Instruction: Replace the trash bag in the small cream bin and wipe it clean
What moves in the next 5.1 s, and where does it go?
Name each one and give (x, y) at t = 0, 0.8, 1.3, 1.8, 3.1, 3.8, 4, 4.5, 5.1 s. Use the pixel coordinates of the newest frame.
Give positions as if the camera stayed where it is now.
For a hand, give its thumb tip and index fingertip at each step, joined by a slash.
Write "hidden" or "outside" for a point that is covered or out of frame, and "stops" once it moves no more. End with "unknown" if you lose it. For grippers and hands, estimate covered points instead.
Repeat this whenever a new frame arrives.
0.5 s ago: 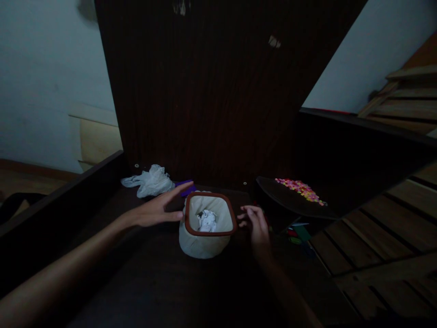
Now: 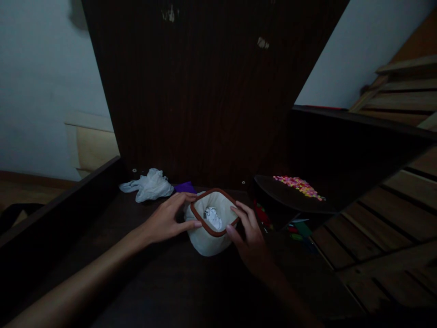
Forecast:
small cream bin: (211, 227) (213, 220) (221, 196) (221, 189) stops
brown bin rim ring: (215, 212) (215, 206) (224, 183) (225, 176) stops
white trash bag with crumpled paper: (211, 224) (213, 218) (220, 196) (221, 188) stops
left hand: (200, 225)/(197, 202) (199, 237)/(204, 216) (214, 210)/(214, 195) (218, 201)/(212, 182) (184, 237)/(190, 220) (181, 241)/(190, 221) stops
right hand: (228, 225)/(230, 208) (241, 211)/(225, 209) (241, 184)/(227, 186) (243, 179)/(233, 181) (197, 241)/(193, 224) stops

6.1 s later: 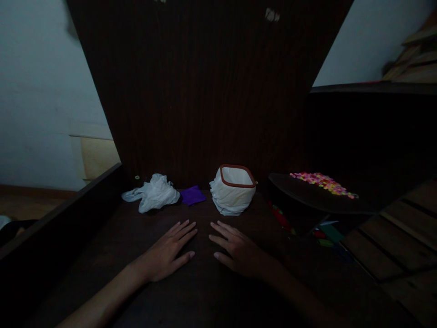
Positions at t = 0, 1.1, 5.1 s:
small cream bin: (234, 192) (233, 192) (193, 234)
brown bin rim ring: (238, 176) (238, 176) (243, 235)
white trash bag with crumpled paper: (233, 191) (230, 192) (188, 230)
left hand: (193, 255)/(200, 231) (194, 254)/(199, 231) (182, 266)/(186, 243)
right hand: (216, 255)/(208, 237) (233, 187)/(230, 187) (238, 255)/(236, 258)

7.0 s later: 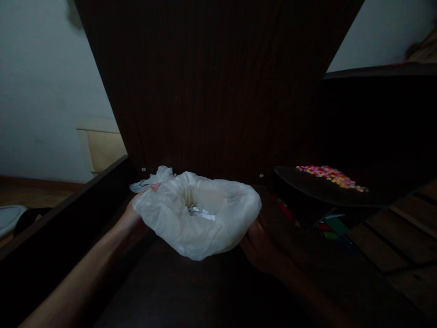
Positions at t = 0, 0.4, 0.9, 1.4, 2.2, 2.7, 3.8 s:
white trash bag with crumpled paper: (199, 215) (204, 219) (208, 211) (218, 179) (204, 185) (204, 196) (215, 178)
left hand: (163, 184)/(164, 189) (161, 191)/(160, 184) (160, 184)/(167, 167) (201, 160)/(204, 138) (168, 140)/(170, 156) (191, 155)/(179, 181) (220, 168)/(212, 156)
right hand: (231, 232)/(228, 211) (236, 234)/(234, 207) (239, 224)/(243, 196) (224, 186)/(263, 137) (238, 151)/(233, 160) (223, 161)/(232, 189) (223, 157)/(225, 149)

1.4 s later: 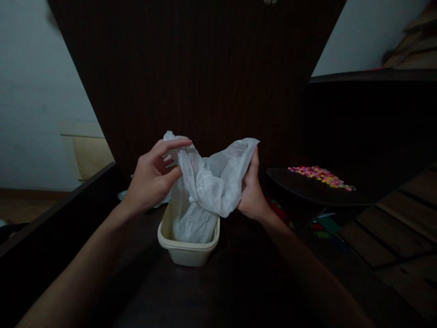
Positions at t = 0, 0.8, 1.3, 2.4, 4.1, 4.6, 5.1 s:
white trash bag with crumpled paper: (207, 187) (195, 191) (196, 203) (205, 185) (218, 182) (209, 184) (205, 193)
left hand: (188, 168)/(192, 145) (155, 146)/(158, 163) (181, 161)/(169, 189) (209, 175)/(201, 163) (222, 195)/(224, 177) (208, 182)/(207, 192) (214, 186)/(215, 183)
right hand: (213, 194)/(252, 142) (229, 155)/(225, 164) (214, 166)/(224, 194) (213, 163)/(215, 155) (232, 156)/(225, 157) (256, 152)/(259, 154) (231, 193)/(201, 164)

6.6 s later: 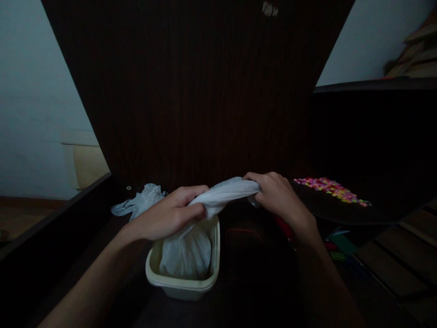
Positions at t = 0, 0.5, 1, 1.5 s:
left hand: (209, 213)/(212, 215) (225, 219)/(227, 202) (227, 227)/(226, 201) (219, 215)/(209, 229)
right hand: (260, 191)/(242, 183) (220, 212)/(193, 179) (230, 212)/(207, 194) (249, 201)/(239, 203)

